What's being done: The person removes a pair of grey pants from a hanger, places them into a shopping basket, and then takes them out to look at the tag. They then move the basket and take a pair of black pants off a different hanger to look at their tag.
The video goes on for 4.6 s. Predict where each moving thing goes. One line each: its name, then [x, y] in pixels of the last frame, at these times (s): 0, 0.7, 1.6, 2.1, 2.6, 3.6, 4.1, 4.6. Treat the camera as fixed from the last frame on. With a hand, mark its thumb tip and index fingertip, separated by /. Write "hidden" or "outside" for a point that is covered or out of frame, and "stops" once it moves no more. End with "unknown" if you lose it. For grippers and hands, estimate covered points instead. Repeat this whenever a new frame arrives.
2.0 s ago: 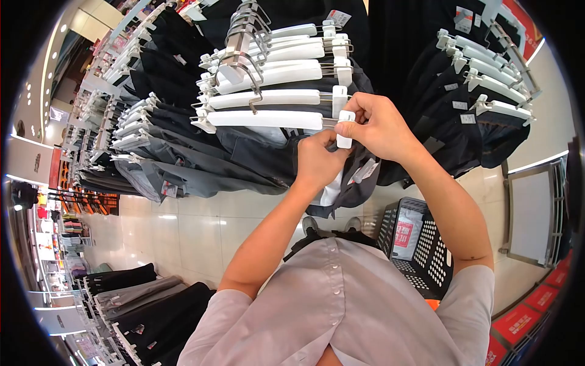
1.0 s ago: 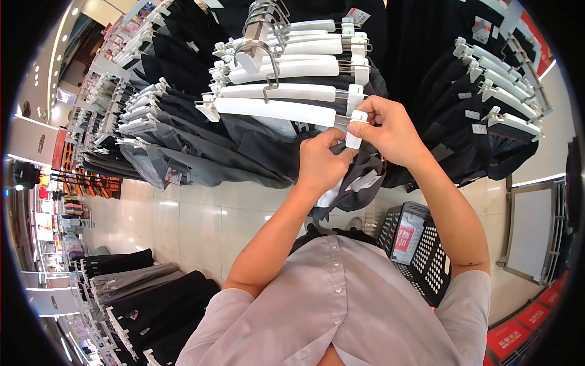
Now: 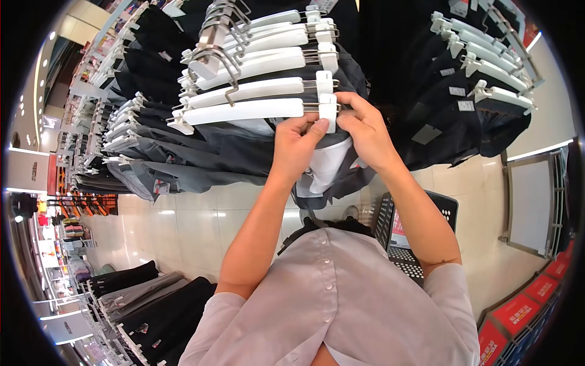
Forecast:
dark grey pants: [306, 160] [297, 168] [263, 154] [256, 155] [253, 156] [261, 161] [298, 168] [318, 167]
white clip hanger: [249, 109] [244, 112] [237, 109] [236, 110] [235, 111] [236, 112] [239, 111] [249, 114]
left hand: [326, 121]/[329, 117] [320, 138]/[322, 135] [304, 134]/[304, 135] [297, 127]/[295, 128] [304, 133]/[299, 132] [305, 125]/[310, 126] [305, 129]/[306, 129] [327, 126]/[338, 100]
right hand: [338, 116]/[330, 100] [319, 108]/[322, 105] [316, 111]/[320, 114] [315, 110]/[320, 114] [316, 112]/[319, 114] [310, 116]/[312, 115] [338, 133]/[332, 120] [332, 132]/[336, 129]

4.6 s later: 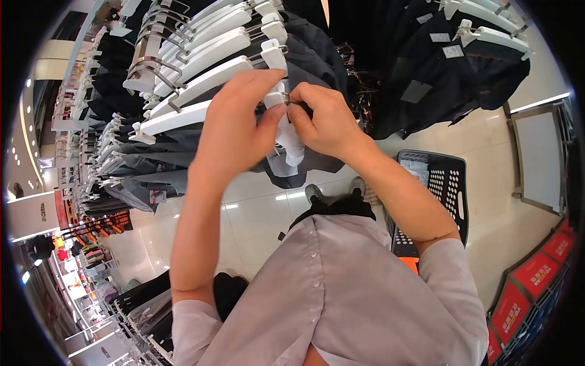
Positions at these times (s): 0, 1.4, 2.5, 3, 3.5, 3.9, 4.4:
dark grey pants: [283, 151] [263, 160] [234, 149] [223, 151] [221, 157] [221, 152] [273, 137]
white clip hanger: [197, 113] [186, 118] [200, 111] [199, 108] [203, 108] stops
left hand: [278, 104]/[281, 72] [280, 104]/[279, 85] [275, 132]/[276, 129] [266, 127]/[267, 123] [262, 121]/[262, 116] [266, 128]/[261, 112] [248, 170]/[248, 166]
right hand: [292, 108]/[296, 104] [294, 106]/[294, 108] [270, 111]/[275, 88] [264, 106]/[278, 99] [270, 108]/[278, 106] [268, 105]/[280, 102] [275, 89]/[287, 85]

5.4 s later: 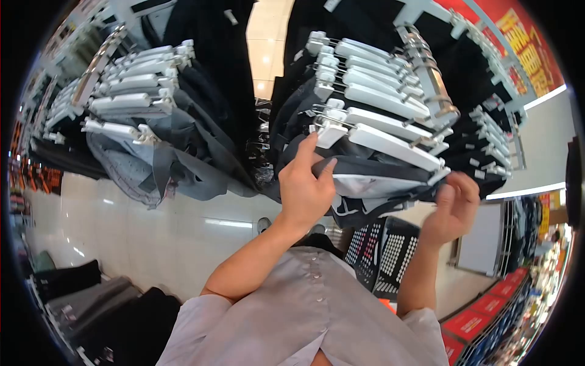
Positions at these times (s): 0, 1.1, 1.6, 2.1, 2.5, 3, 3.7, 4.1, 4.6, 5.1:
dark grey pants: [366, 188] [355, 191] [349, 190] [348, 193] [356, 198] [398, 184] [403, 200] [417, 193] [416, 197] [419, 201]
white clip hanger: [398, 148] [406, 147] [410, 149] [410, 152] [414, 153] [399, 147] [383, 140] [372, 134] [374, 134] [379, 135]
left hand: [330, 162]/[316, 134] [309, 167]/[311, 153] [305, 162]/[305, 154] [305, 163]/[304, 159] [314, 154]/[311, 152] [309, 150]/[306, 150] [455, 171]/[458, 160] [446, 171]/[442, 161] [443, 176]/[443, 167] [445, 182]/[446, 171]
right hand: [442, 186]/[455, 178] [344, 153]/[331, 133] [325, 146]/[328, 126] [327, 148]/[337, 132] [327, 155]/[339, 139] [359, 167]/[374, 145] [439, 175]/[439, 172] [440, 178]/[438, 177] [441, 185]/[438, 184] [446, 185]/[442, 183]

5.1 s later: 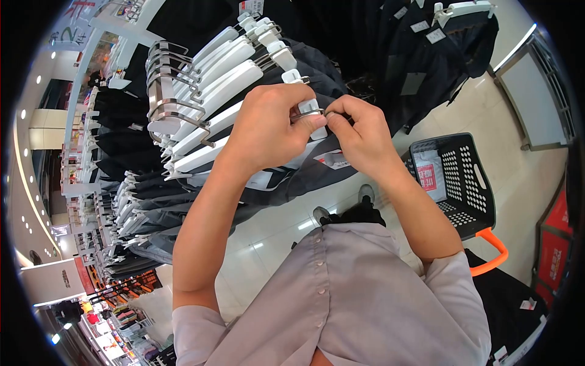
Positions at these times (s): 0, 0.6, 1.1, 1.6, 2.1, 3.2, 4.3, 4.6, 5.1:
dark grey pants: [288, 177] [299, 175] [330, 151] [320, 145] [310, 159] [311, 159] [302, 161] [290, 157] [290, 157]
white clip hanger: [206, 154] [217, 149] [229, 140] [229, 140] [229, 140] [229, 141] [218, 135] stops
left hand: [316, 121]/[306, 106] [317, 126]/[310, 105] [224, 162]/[219, 161] [194, 191]/[187, 182] [191, 191]/[190, 184] [190, 197]/[187, 192] [188, 199]/[185, 193] [182, 212]/[180, 207] [286, 230]/[292, 232]
right hand: [333, 116]/[330, 118] [329, 115]/[327, 114] [336, 96]/[333, 98] [336, 82]/[337, 78] [226, 188]/[216, 187] [179, 198]/[174, 185] [168, 203]/[155, 203] [348, 164]/[346, 158] [491, 258]/[503, 257]

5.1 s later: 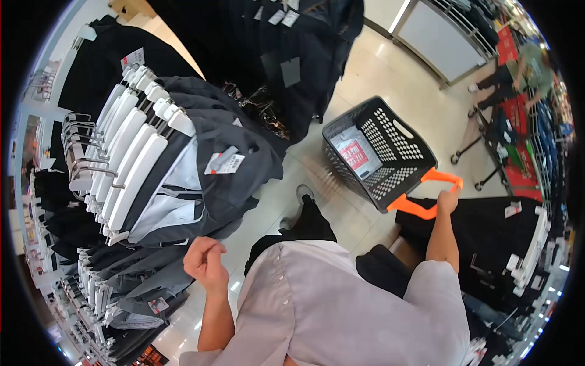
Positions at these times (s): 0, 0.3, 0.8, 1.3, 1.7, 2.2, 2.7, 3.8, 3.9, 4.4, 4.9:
black shopping basket with orange handle: [377, 154] [371, 160] [364, 207] [353, 238] [333, 267] [311, 299] [293, 317] [266, 335] [265, 337] [262, 344] [253, 347]
left hand: [214, 246]/[218, 246] [271, 260]/[273, 258] [330, 268]/[337, 258] [315, 298]/[317, 291] [290, 320]/[293, 315] [267, 347]/[269, 343] [248, 356]/[249, 352] [219, 358]/[223, 354] [218, 360]/[222, 356] outside/[225, 364] outside
right hand: [446, 191]/[458, 185] [413, 213]/[426, 204] [348, 279]/[360, 266] [337, 310]/[339, 305] [306, 334]/[310, 331] [279, 355]/[281, 353] [262, 364]/[264, 363] outside outside outside outside

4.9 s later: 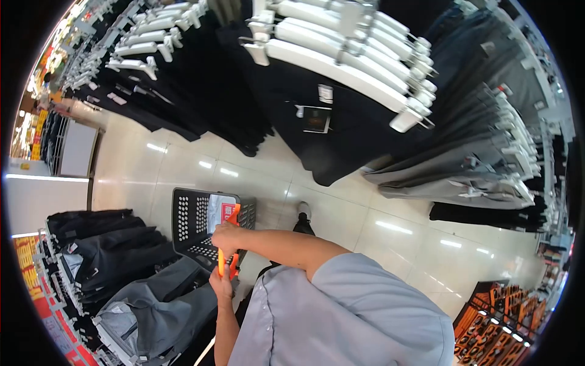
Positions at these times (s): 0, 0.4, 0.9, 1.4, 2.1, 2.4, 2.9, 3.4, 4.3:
black shopping basket with orange handle: [210, 224] [230, 246] [269, 276] [314, 285] [302, 304] [275, 303] [230, 283] [176, 224] [123, 196]
left hand: [226, 265]/[226, 272] [252, 283]/[250, 288] [307, 317]/[299, 320] [353, 311]/[344, 312] [355, 317]/[345, 319] [330, 317]/[321, 316] [274, 302]/[269, 301] [193, 264]/[193, 268] [129, 198]/[133, 207]
right hand: [230, 259]/[226, 247] [263, 281]/[260, 271] [321, 310]/[316, 305] [352, 308]/[355, 296] [358, 302]/[353, 297] [336, 301]/[329, 297] [288, 280]/[279, 274] [225, 151]/[222, 143] [138, 72]/[151, 63]

